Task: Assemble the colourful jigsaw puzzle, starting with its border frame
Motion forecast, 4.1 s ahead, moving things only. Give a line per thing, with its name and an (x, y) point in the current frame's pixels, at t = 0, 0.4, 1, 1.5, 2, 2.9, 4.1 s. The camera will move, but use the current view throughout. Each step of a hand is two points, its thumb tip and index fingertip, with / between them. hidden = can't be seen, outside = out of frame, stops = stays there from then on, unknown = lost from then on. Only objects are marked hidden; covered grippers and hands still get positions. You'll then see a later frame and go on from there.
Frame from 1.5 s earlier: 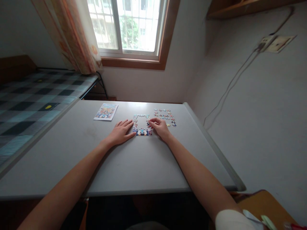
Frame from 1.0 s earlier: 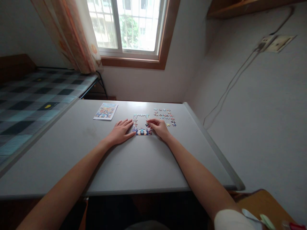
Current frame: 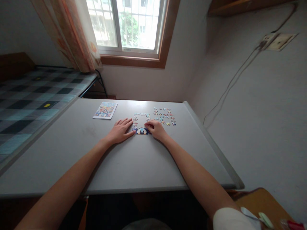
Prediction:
right hand: (146, 126)/(144, 127) (147, 126)/(144, 126) (148, 125)/(145, 125) (147, 127)/(146, 128) (146, 127)/(145, 128) (172, 117)/(173, 117) (172, 122)/(173, 121)

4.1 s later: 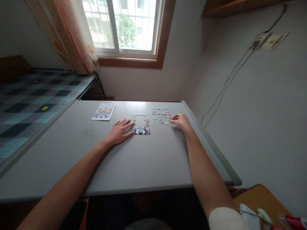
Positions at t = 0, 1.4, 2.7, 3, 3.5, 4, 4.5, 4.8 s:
dark blue jigsaw piece: (171, 121) (150, 123) stops
right hand: (170, 122)/(171, 120) (151, 124)/(149, 122) (151, 124)/(148, 121) (151, 124)/(147, 122) (151, 123)/(152, 121) stops

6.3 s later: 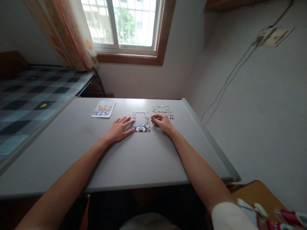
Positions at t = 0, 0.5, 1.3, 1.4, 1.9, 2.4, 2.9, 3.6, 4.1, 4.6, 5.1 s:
dark blue jigsaw piece: (153, 120) (136, 120) (137, 125) stops
right hand: (152, 120)/(151, 119) (138, 120)/(135, 120) (138, 125)/(136, 125) (138, 125)/(136, 125) (138, 122)/(137, 123) (137, 125)/(136, 126) (151, 124)/(149, 124) stops

